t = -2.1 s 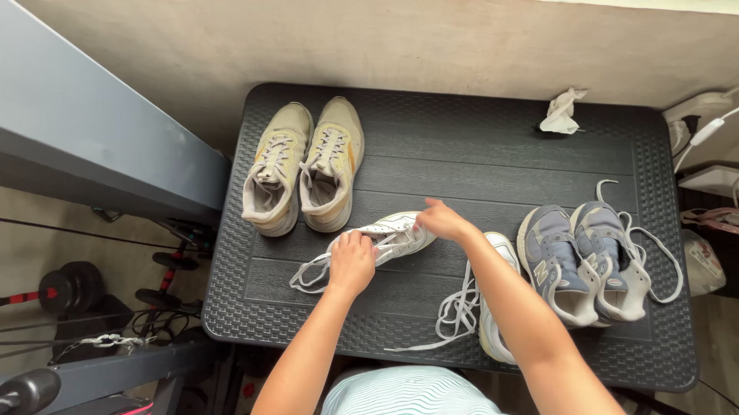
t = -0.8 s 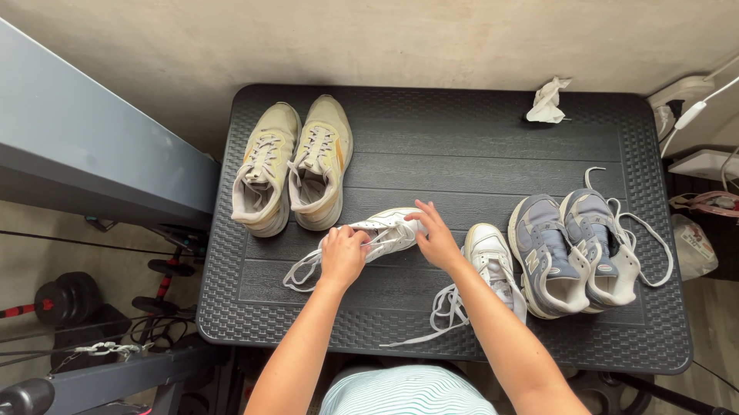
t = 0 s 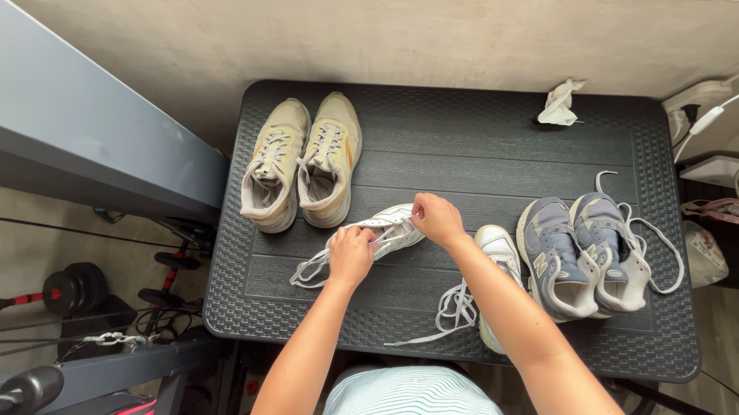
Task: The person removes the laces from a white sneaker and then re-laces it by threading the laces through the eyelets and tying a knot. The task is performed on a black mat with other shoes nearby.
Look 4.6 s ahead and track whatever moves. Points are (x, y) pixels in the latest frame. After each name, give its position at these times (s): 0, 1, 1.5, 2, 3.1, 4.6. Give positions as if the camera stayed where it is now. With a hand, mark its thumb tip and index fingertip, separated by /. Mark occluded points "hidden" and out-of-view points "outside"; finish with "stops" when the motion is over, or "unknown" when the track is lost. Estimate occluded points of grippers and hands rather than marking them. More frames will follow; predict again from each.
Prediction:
white sneaker: (381, 233) (384, 229) (384, 230) (380, 231) (377, 237) (420, 285)
white shoelace: (390, 232) (396, 232) (395, 232) (382, 237) (382, 237) (434, 282)
left hand: (375, 245)/(372, 240) (374, 244)/(372, 236) (377, 244)/(372, 236) (373, 244)/(369, 241) (346, 240)/(339, 228) (433, 323)/(433, 316)
right hand: (412, 219)/(418, 213) (418, 235)/(417, 232) (409, 238)/(415, 232) (405, 252)/(415, 204) (395, 248)/(420, 232) (423, 258)/(428, 251)

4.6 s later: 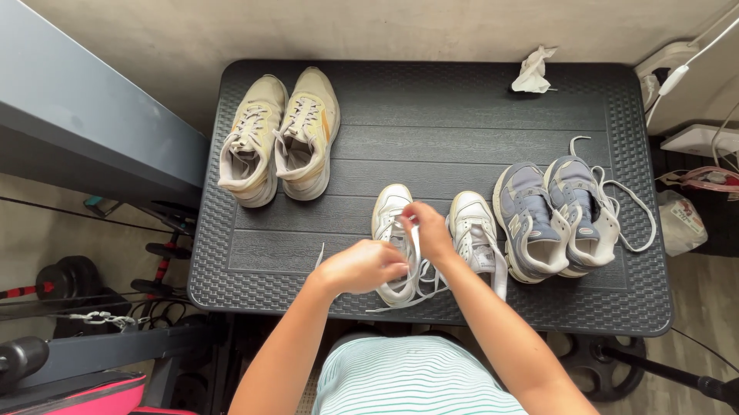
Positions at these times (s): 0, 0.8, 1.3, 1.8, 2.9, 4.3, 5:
white sneaker: (395, 242) (401, 240) (402, 242) (401, 241) (400, 237) (384, 228) (384, 228)
white shoelace: (406, 236) (424, 219) (438, 216) (500, 212) (437, 213) (438, 206) (466, 218)
left hand: (404, 270)/(406, 267) (392, 243)/(383, 231) (407, 223)/(410, 216) (397, 206)/(397, 203) (398, 240)/(390, 214) (465, 252)/(459, 219) (406, 259)/(407, 263)
right hand: (399, 219)/(405, 213) (457, 227)/(452, 220) (481, 216)/(474, 213) (660, 222)/(609, 237) (474, 209)/(477, 218) (478, 206)/(479, 191) (514, 189)/(515, 181)

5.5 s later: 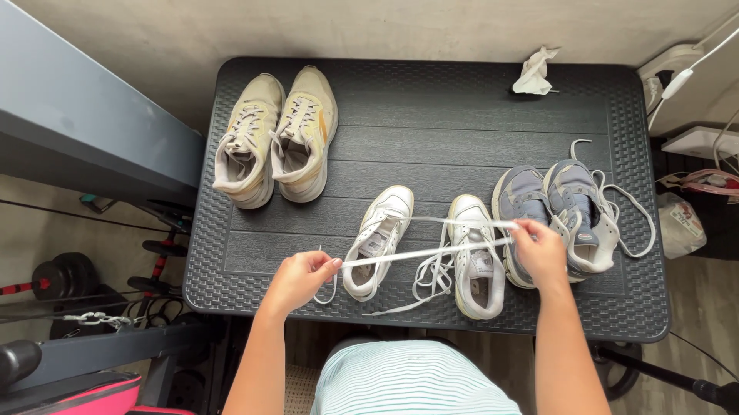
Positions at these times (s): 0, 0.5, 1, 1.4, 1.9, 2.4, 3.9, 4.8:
white sneaker: (378, 241) (378, 241) (385, 224) (385, 223) (385, 222) (384, 221) (382, 221) (384, 228)
white shoelace: (439, 247) (429, 245) (409, 228) (405, 216) (403, 216) (402, 215) (399, 213) (400, 220)
left hand: (340, 263)/(334, 274) (370, 269)/(363, 272) (391, 252)/(385, 250) (387, 232)/(390, 228) (390, 235)/(391, 228) (390, 237)/(392, 231) (389, 223)/(393, 215) (392, 223)/(388, 224)
right hand: (514, 228)/(511, 223) (478, 274)/(483, 265) (399, 254)/(398, 255) (413, 227)/(414, 222) (412, 220)/(413, 218) (410, 221)/(410, 219) (397, 221)/(404, 216) (395, 222)/(409, 223)

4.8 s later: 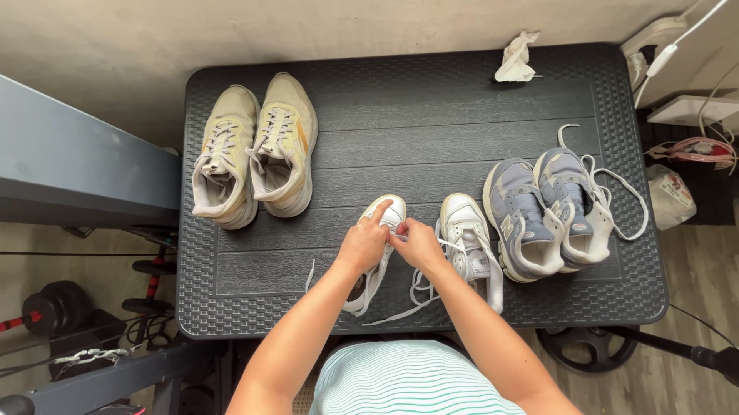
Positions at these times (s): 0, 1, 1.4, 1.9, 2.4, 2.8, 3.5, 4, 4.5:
white sneaker: (375, 251) (371, 258) (372, 261) (367, 262) (373, 261) (369, 261) (357, 270) (365, 270) (367, 269)
white shoelace: (391, 234) (380, 234) (337, 248) (361, 244) (384, 243) (376, 239) (360, 245) (360, 255) (358, 257)
left hand: (384, 238)/(379, 240) (369, 247)/(365, 247) (266, 266)/(257, 267) (342, 251)/(349, 237) (379, 249)/(377, 244) (368, 254)/(365, 254) (338, 275)/(338, 279) (326, 280)/(323, 280) (322, 267)/(322, 268)
right hand: (387, 236)/(401, 235) (390, 240)/(403, 236) (390, 242)/(402, 242) (397, 246)/(401, 243) (383, 260)/(399, 241) (377, 254)/(395, 240) (368, 261)/(380, 234) (375, 264)/(396, 223) (376, 260)/(394, 224)

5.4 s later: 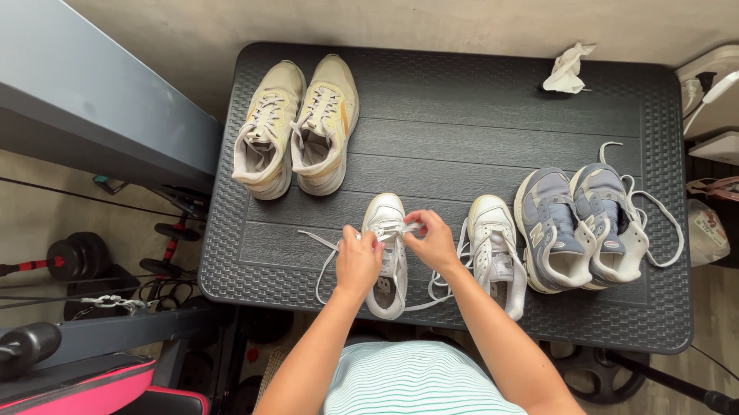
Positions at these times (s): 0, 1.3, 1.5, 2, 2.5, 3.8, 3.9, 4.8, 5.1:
white shoelace: (393, 232) (384, 235) (381, 240) (381, 256) (385, 249) (384, 241) (385, 244) (394, 248) (383, 251)
left hand: (384, 247)/(375, 243) (371, 250)/(365, 249) (366, 263)/(361, 265) (374, 293)/(365, 288) (387, 232)/(387, 229) (383, 249)/(375, 255) (379, 260)/(372, 263) (399, 259)/(391, 251) (376, 242)/(380, 249)
right hand: (404, 236)/(407, 220) (394, 242)/(402, 226) (397, 242)/(405, 222) (394, 241)/(395, 227) (395, 245)/(401, 231) (405, 245)/(407, 236) (403, 246)/(406, 235) (403, 261)/(404, 254) (401, 268)/(409, 258)

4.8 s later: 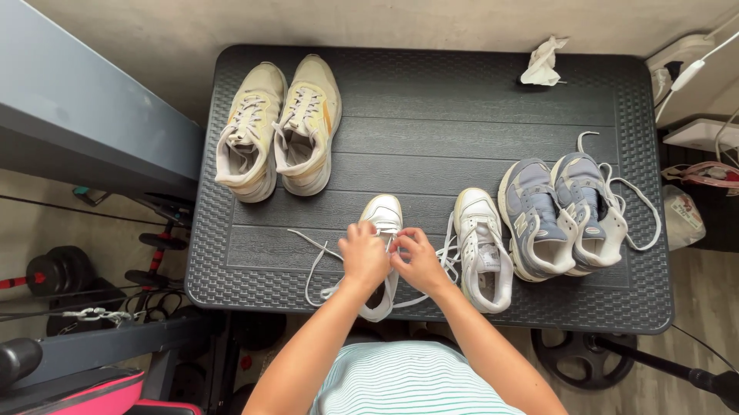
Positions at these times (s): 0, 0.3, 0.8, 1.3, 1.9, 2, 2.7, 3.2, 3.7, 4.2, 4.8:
white sneaker: (379, 255) (378, 255) (390, 243) (388, 245) (388, 254) (390, 255) (374, 250) (374, 250) (374, 250) (375, 247) (382, 244)
white shoelace: (382, 244) (371, 248) (334, 232) (300, 233) (282, 242) (282, 239) (298, 212) (333, 200) (285, 197) (313, 181) (345, 195)
left hand: (388, 255)/(380, 247) (364, 239)/(368, 246) (284, 248)/(285, 243) (220, 250)/(219, 244) (197, 258)/(189, 257) (196, 258)/(187, 257) (253, 256)/(243, 246) (266, 277)/(267, 268) (287, 282)/(297, 283) (334, 246)/(337, 244) (374, 218)/(369, 217)
right hand: (391, 257)/(392, 250) (390, 263)/(397, 254) (403, 239)/(399, 237) (397, 235)/(395, 233) (374, 229)/(373, 220) (372, 225)/(370, 219) (340, 178)/(331, 172) (382, 143)/(374, 156) (364, 190)/(354, 152) (393, 241)/(381, 233) (386, 235)/(388, 229)

